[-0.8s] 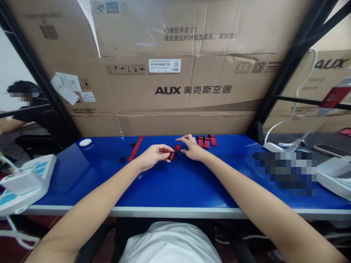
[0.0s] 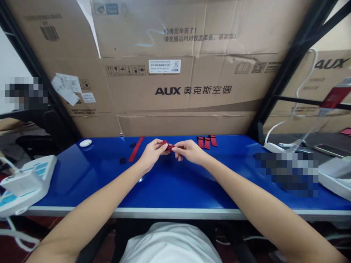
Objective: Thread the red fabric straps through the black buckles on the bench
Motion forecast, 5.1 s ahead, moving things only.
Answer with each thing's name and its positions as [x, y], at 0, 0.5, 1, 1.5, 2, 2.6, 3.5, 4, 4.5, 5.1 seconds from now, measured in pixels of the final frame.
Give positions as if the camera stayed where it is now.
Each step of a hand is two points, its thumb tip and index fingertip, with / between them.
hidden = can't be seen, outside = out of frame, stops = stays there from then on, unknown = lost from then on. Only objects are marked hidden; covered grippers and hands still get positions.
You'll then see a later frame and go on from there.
left hand: [170, 144]/[166, 144] [169, 143]/[167, 143] [170, 145]/[169, 143] [170, 143]/[169, 142] [168, 142]/[167, 142] [167, 141]/[165, 143] [165, 144]/[162, 142] [164, 157]/[163, 154] unknown
right hand: [172, 149]/[174, 155] [170, 151]/[172, 155] [170, 148]/[172, 153] [169, 147]/[171, 151] [169, 149]/[170, 152] [165, 152]/[171, 145] [168, 151]/[168, 145] [178, 152]/[178, 143] [177, 153]/[175, 148] [173, 150]/[173, 148]

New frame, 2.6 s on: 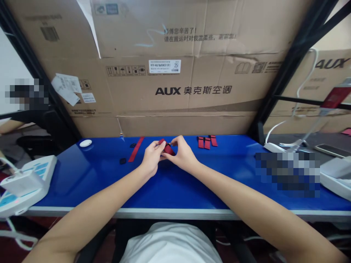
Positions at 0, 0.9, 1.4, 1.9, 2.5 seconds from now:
left hand: [167, 142]/[165, 144] [165, 145]/[162, 142] [164, 157]/[163, 154] unknown
right hand: [166, 153]/[171, 145] [168, 152]/[168, 145] [178, 152]/[178, 143] [177, 153]/[175, 148] [173, 151]/[173, 148]

